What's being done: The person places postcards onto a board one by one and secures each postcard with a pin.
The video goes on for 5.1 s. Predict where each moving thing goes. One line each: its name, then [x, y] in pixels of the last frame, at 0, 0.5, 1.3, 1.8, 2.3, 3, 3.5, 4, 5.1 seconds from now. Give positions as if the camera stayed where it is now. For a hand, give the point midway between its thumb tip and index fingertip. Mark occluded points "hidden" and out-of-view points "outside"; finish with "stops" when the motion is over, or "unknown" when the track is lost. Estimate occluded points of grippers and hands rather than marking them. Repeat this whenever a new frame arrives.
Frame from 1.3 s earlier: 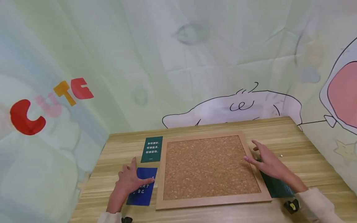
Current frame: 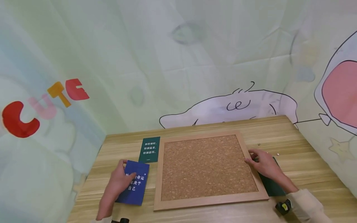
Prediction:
blue postcard: [133, 183] [145, 167] [170, 158] [175, 157] stops
left hand: [126, 166] [135, 152] [159, 145] [164, 145] [168, 147] [173, 154] stops
right hand: [238, 155] [238, 155] [238, 154] [238, 154] [238, 154] [238, 154] [237, 154] [239, 153] [266, 152]

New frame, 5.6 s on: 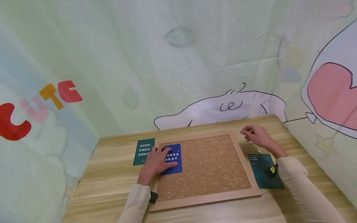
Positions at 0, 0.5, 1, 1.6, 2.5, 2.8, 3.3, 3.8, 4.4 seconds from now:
small metal pushpin: [242, 132] [217, 125] [199, 126] [182, 139] [178, 145] stops
right hand: [233, 132] [210, 126] [192, 129] [175, 140] [173, 145] stops

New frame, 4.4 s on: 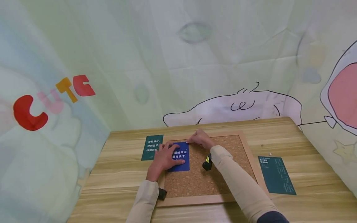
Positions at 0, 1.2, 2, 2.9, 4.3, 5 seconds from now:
right hand: [182, 142] [183, 142] [182, 142] [182, 140] [189, 139] [225, 139]

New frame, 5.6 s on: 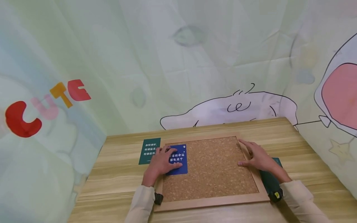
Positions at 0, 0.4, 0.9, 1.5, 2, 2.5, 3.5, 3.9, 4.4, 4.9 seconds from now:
green postcard with three lines of white text: [150, 151] [150, 151] [150, 151] [150, 151] [150, 151] [149, 153] [144, 154] [156, 145] [178, 142] [195, 146]
left hand: [173, 156] [172, 156] [173, 156] [152, 143] [144, 146] [141, 150] [137, 150] [149, 142] [170, 138] [188, 142]

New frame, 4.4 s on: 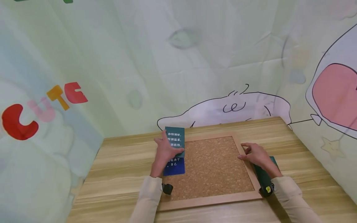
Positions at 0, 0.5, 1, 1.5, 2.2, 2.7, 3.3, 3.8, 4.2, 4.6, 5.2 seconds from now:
green postcard with three lines of white text: [175, 142] [192, 146] [198, 155] [199, 158] stops
left hand: [167, 139] [185, 142] [190, 150] [192, 154] [194, 156] [197, 154] [200, 155] [199, 158] [199, 159] [199, 158] [200, 163]

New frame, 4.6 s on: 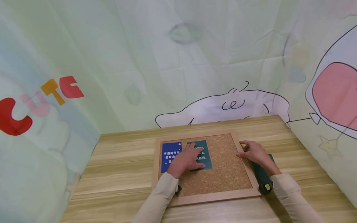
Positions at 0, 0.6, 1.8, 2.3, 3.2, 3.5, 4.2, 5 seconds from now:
small metal pushpin: hidden hidden hidden [254, 143] [252, 143] [252, 142] [230, 135] [204, 141]
left hand: [197, 156] [199, 161] [198, 176] stops
right hand: [230, 147] [231, 147] [236, 140] [245, 142] [244, 142] [243, 141] [223, 134] [197, 140]

